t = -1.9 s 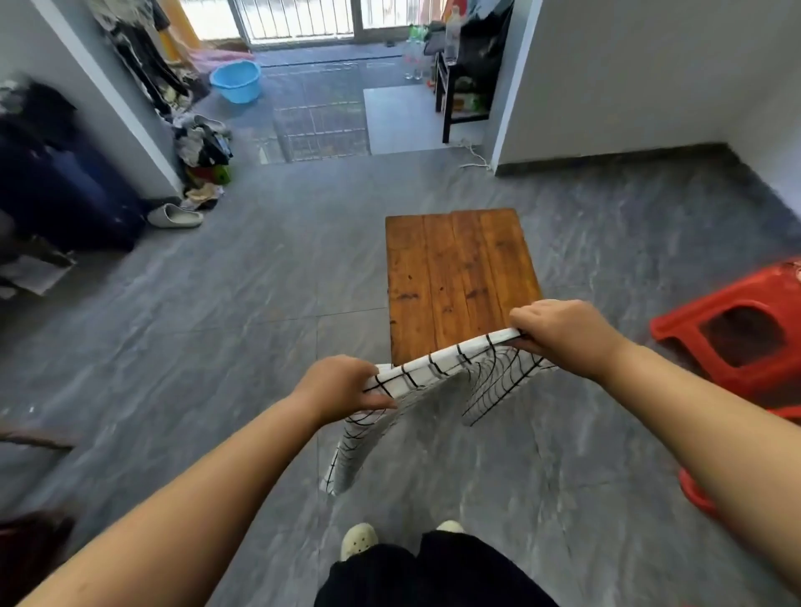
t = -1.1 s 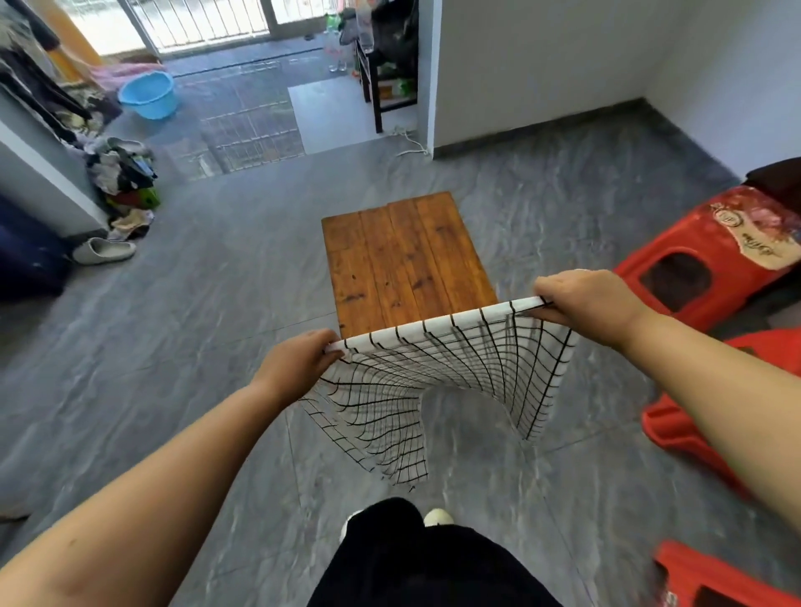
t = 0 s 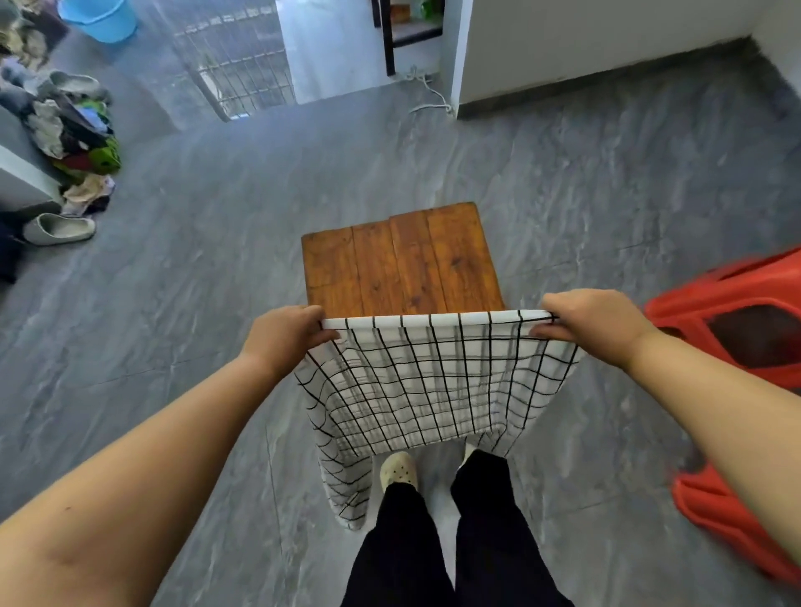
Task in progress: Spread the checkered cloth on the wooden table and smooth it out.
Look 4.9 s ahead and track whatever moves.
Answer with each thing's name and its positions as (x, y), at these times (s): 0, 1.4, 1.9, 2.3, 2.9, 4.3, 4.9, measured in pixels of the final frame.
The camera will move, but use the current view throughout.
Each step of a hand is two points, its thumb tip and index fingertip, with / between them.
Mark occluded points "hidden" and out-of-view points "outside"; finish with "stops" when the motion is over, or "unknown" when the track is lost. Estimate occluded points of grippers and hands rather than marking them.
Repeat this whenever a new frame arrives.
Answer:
white checkered cloth: (432, 382) (412, 290) (408, 278) (404, 277) (404, 275) (370, 305) (360, 302)
left hand: (338, 330)/(313, 330) (353, 248)/(334, 242) (353, 221)/(336, 214) (351, 218)/(335, 213) (368, 251)/(361, 232) (302, 327)/(317, 329) (287, 319)/(291, 337)
right hand: (533, 334)/(565, 322) (456, 228)/(468, 221) (459, 198)/(467, 196) (458, 196)/(466, 195) (437, 239)/(443, 220) (306, 288)/(296, 267) (311, 236)/(312, 212)

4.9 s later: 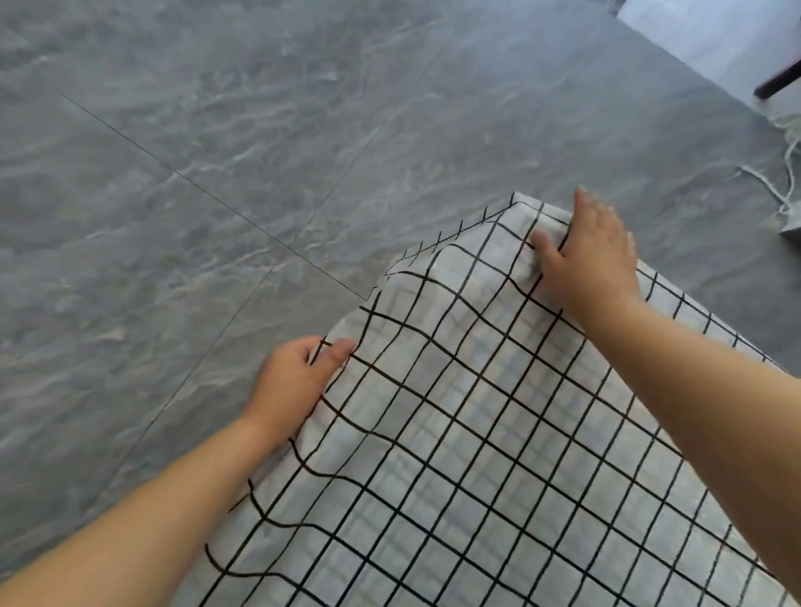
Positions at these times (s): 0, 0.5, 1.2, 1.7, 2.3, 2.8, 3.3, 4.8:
white checkered cloth: (513, 463) (474, 460) (556, 472) (575, 506) (554, 566) outside outside (614, 521)
left hand: (353, 337)/(329, 375) (337, 317)/(282, 354) (452, 407)/(437, 329) (492, 507)/(499, 420) outside/(615, 580) outside/(608, 594) outside (682, 506)/(700, 438)
right hand: (539, 230)/(582, 189) (548, 222)/(551, 228) (481, 296)/(495, 240) (602, 396)/(634, 348) outside/(762, 599) outside outside outside

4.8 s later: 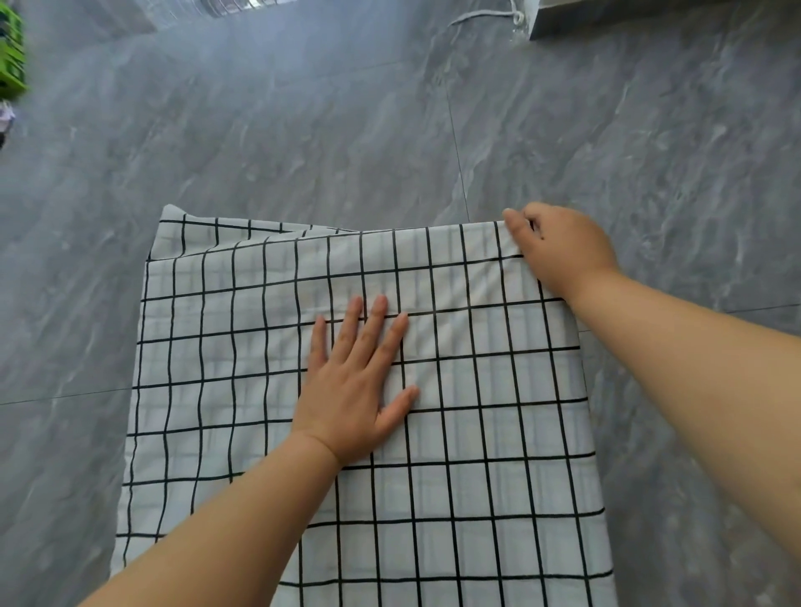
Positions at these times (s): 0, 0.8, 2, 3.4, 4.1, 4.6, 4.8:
white checkered cloth: (363, 438) (346, 427) (348, 383) (334, 411) (358, 433) (358, 536) (351, 537)
left hand: (414, 380)/(398, 313) (389, 373)/(386, 324) (181, 185)/(190, 209) (216, 264)/(223, 260) (212, 294)/(204, 247) outside/(284, 546) outside
right hand: (511, 207)/(529, 240) (471, 307)/(473, 268) (332, 275)/(345, 233) (330, 275)/(345, 233) (328, 278)/(346, 229) (438, 598)/(430, 536) outside

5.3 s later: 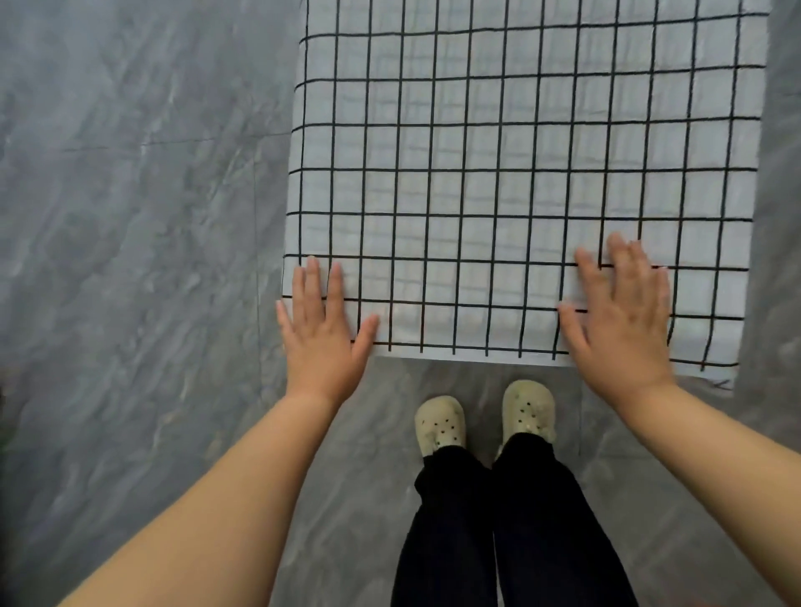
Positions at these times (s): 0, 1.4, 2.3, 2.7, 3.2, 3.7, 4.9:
white checkered cloth: (526, 138) (506, 111) (474, 118) (494, 114) (505, 102) (542, 94) (420, 110)
left hand: (374, 312)/(333, 262) (326, 324)/(290, 297) (248, 373)/(247, 338) (311, 374)/(259, 313) (340, 345)/(318, 296) (404, 304)/(403, 253) (629, 345)/(660, 288)
right hand: (562, 304)/(583, 251) (389, 324)/(330, 282) (387, 341)/(329, 306) (323, 337)/(315, 284) (346, 309)/(317, 262) (497, 270)/(490, 226) (710, 338)/(719, 343)

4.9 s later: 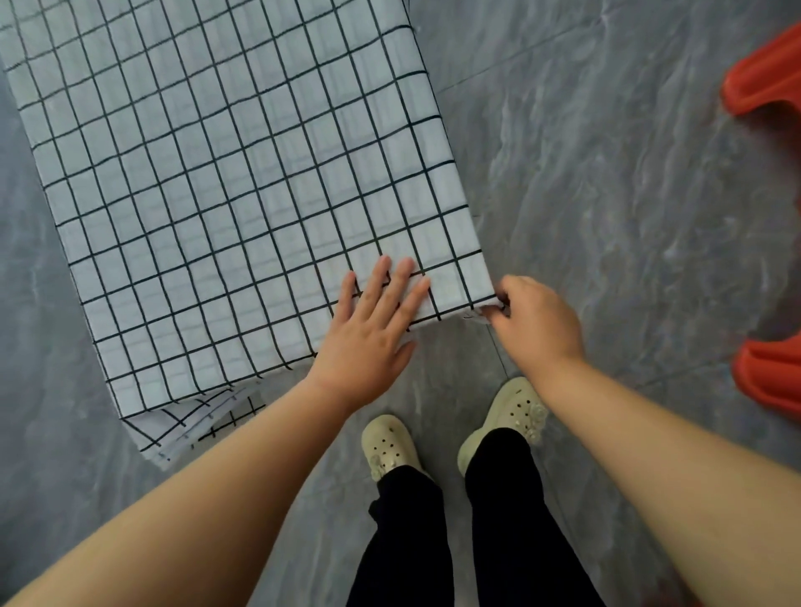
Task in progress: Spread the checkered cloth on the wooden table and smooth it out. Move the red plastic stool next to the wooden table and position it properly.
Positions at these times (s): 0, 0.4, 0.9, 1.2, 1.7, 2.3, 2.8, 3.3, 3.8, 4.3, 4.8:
white checkered cloth: (244, 169) (242, 164) (257, 165) outside stops
red plastic stool with floral seat: (767, 78) (767, 78) (767, 78) (767, 78) (767, 78) (767, 78) (767, 78) outside outside outside outside
left hand: (414, 337)/(417, 276) (378, 277)/(349, 221) (385, 275)/(347, 207) unknown
right hand: (489, 301)/(500, 303) (457, 276)/(457, 203) (418, 251)/(422, 172) unknown

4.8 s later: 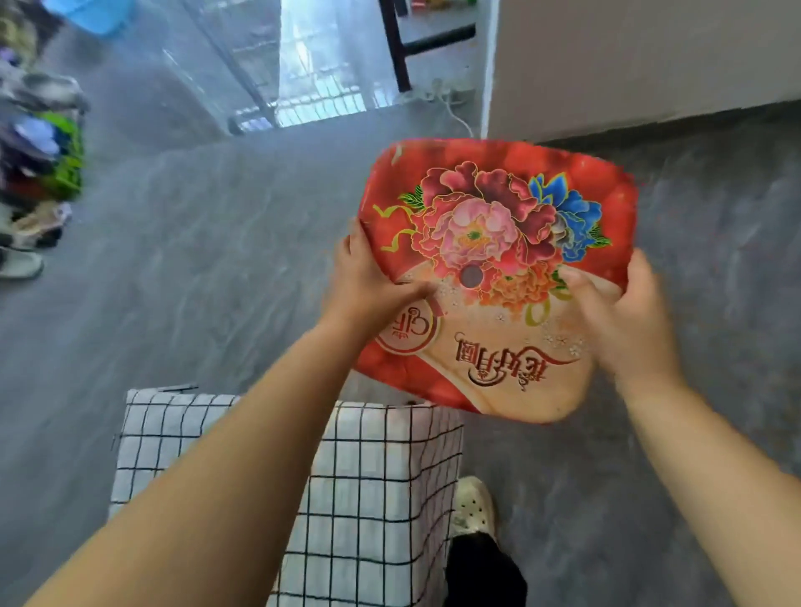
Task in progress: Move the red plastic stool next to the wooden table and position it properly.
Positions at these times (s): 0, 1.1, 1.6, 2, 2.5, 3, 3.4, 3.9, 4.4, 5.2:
red plastic stool with floral seat: (486, 278) (313, 299) (395, 315) stops
left hand: (438, 285)/(371, 222) (250, 296)/(202, 251) (534, 361)/(508, 305) outside outside outside outside outside outside outside
right hand: (560, 268)/(605, 249) (332, 299)/(373, 240) (635, 378)/(666, 351) outside unknown

